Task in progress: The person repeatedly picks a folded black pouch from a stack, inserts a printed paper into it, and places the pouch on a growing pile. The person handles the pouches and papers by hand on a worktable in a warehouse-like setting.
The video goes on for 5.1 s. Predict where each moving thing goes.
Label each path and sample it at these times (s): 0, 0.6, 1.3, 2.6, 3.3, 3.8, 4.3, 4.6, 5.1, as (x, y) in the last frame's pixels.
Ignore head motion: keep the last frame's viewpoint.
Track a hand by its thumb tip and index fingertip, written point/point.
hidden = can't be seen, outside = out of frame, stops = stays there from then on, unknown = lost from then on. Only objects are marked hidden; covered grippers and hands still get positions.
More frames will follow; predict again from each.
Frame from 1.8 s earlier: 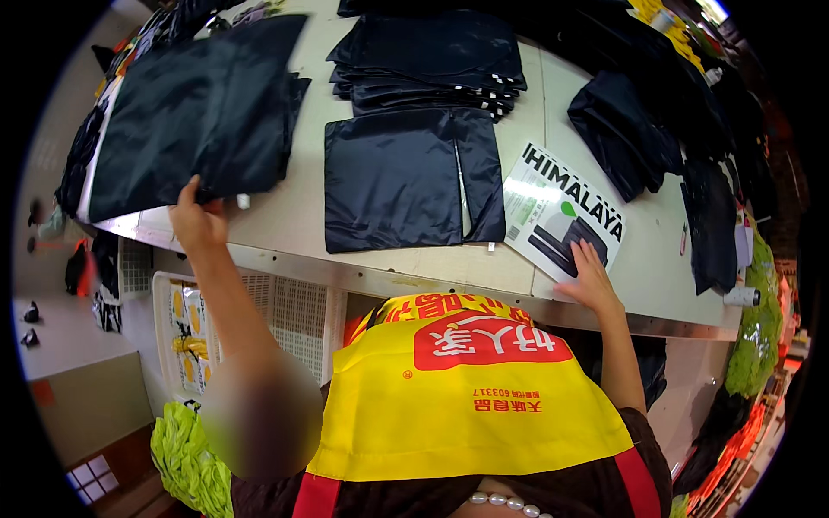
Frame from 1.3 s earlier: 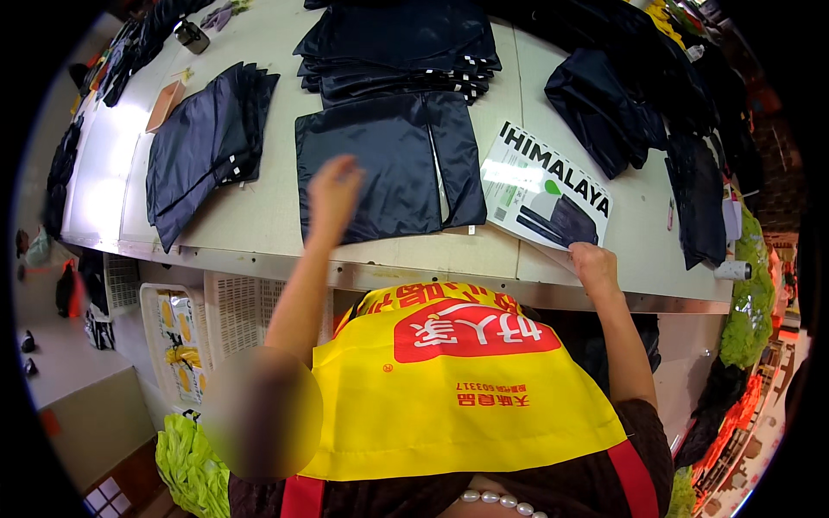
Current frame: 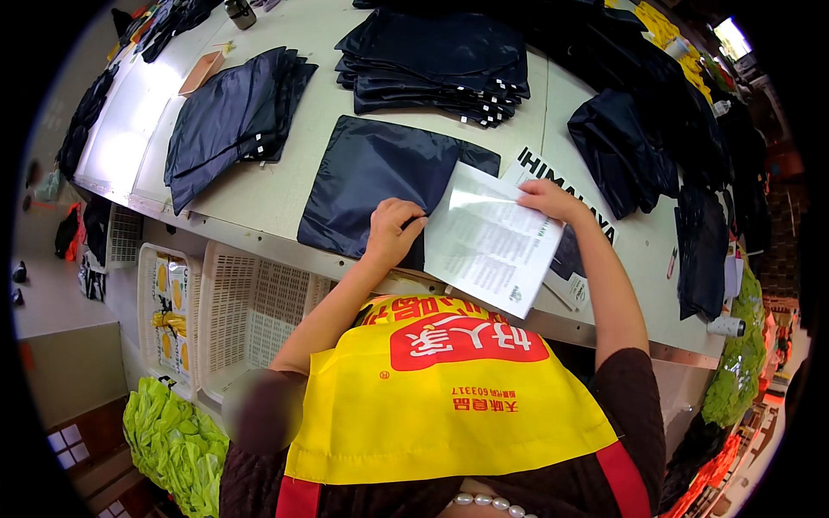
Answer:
black fabric pouch: (386, 184) (395, 188) (397, 195) (289, 184) (225, 121) stops
printed Himalaya paper sheet: (492, 240) (469, 233) (452, 216) hidden hidden hidden hidden hidden hidden
stack of black pouches: (434, 65) (434, 65) (434, 65) (434, 65) (434, 65) (441, 57) (418, 124) (406, 162) (389, 176)
black fabric pouch: (434, 47) (434, 47) (434, 47) (434, 47) (434, 47) (444, 46) (419, 116) (407, 150) (397, 150)
printed Himalaya paper sheet: (570, 223) (570, 223) (570, 223) (570, 223) (570, 223) (570, 223) (557, 227) (563, 227) (628, 244)
left hand: (421, 220)/(419, 216) (424, 236)/(424, 229) (438, 230)/(438, 204) (293, 190)/(282, 167) (361, 118)/(333, 79) (416, 85)/(432, 72) (374, 185)/(396, 166) (368, 256)/(381, 214) (443, 174)/(433, 170)
right hand: (521, 203)/(518, 201) (510, 220)/(512, 222) (459, 206)/(467, 200) (465, 238)/(482, 196) (548, 309)/(567, 265) (551, 308)/(570, 264) (563, 302)/(575, 264) (571, 298)/(577, 273) (644, 264)/(644, 257)

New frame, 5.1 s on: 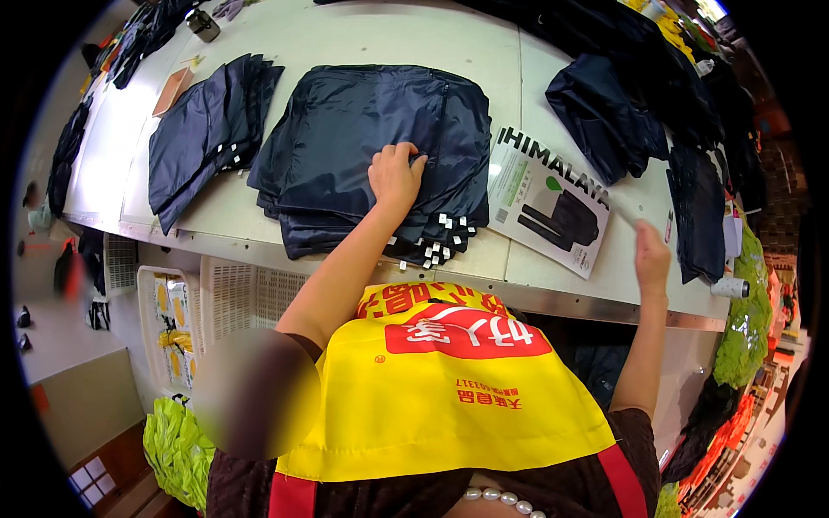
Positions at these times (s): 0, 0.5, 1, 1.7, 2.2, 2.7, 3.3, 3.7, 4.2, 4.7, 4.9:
black fabric pouch: (373, 140) (355, 135) (365, 142) (357, 151) (357, 166) (354, 170) (367, 165) (364, 176) (360, 169) (362, 179) (364, 178)
printed Himalaya paper sheet: (622, 211) (514, 138) (510, 203) (504, 201) (506, 216) (503, 215) (502, 220) (470, 211) (476, 213) (417, 182) (418, 184)
left hand: (423, 159)/(412, 156) (425, 152)/(415, 150) (407, 146)/(404, 146) (396, 156)/(392, 158) (403, 169)/(400, 168) (402, 177)/(399, 175) (422, 190)/(421, 186) (409, 187)/(408, 182) (404, 187)/(402, 183) (390, 163)/(397, 158) (395, 171)/(396, 161)
right hand: (640, 230)/(639, 223) (578, 156)/(571, 148) (570, 175)/(563, 169) (571, 174)/(563, 167) (555, 179)/(547, 180) (551, 180)/(541, 182) (537, 168)/(530, 170) (499, 141)/(495, 138) (520, 234)/(513, 231) (433, 166)/(418, 173) (451, 182)/(449, 151)

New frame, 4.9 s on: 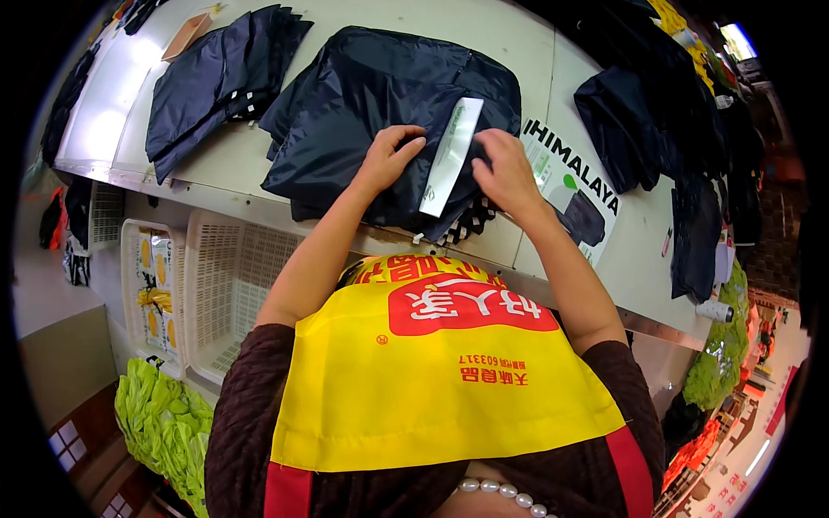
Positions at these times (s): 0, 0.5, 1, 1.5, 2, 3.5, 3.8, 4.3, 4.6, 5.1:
black fabric pouch: (386, 145) (391, 154) (394, 163) (399, 158) (397, 150) (402, 146) (402, 148) (392, 133) (309, 127) (200, 84)
printed Himalaya paper sheet: (451, 155) (451, 155) (451, 155) (469, 149) (456, 140) (460, 162) (460, 162) hidden hidden hidden
left hand: (420, 143)/(421, 133) (423, 135)/(425, 130) (440, 158)/(426, 131) (460, 194)/(452, 160) (438, 179)/(439, 147) (445, 228)/(440, 204) (433, 239)/(426, 215) (373, 203)/(394, 219) (316, 170)/(319, 160) (180, 112)/(178, 123)
right hand: (477, 162)/(480, 132) (476, 154)/(482, 156) (472, 224)/(477, 218) (482, 217)/(499, 198) (452, 186)/(443, 175) (481, 198)/(465, 183) (454, 229)/(452, 181) (448, 236)/(435, 206) (478, 242)/(481, 192) (573, 265)/(576, 242)

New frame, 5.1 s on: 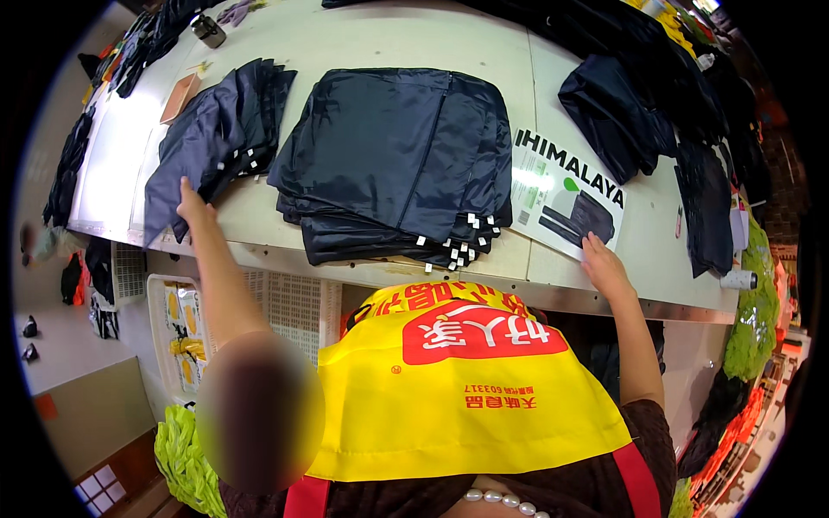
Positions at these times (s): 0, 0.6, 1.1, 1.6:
black fabric pouch: (391, 150) (389, 148) (373, 146) (390, 156)
printed Himalaya paper sheet: (567, 197) (570, 205) (523, 168) (472, 212)
left hand: (187, 176)/(187, 185) (412, 165)/(406, 162) (395, 153)/(391, 156) (425, 181)/(422, 180)
right hand: (587, 264)/(586, 241) (611, 257)/(610, 246) (598, 181)/(595, 175) (485, 152)/(483, 150)

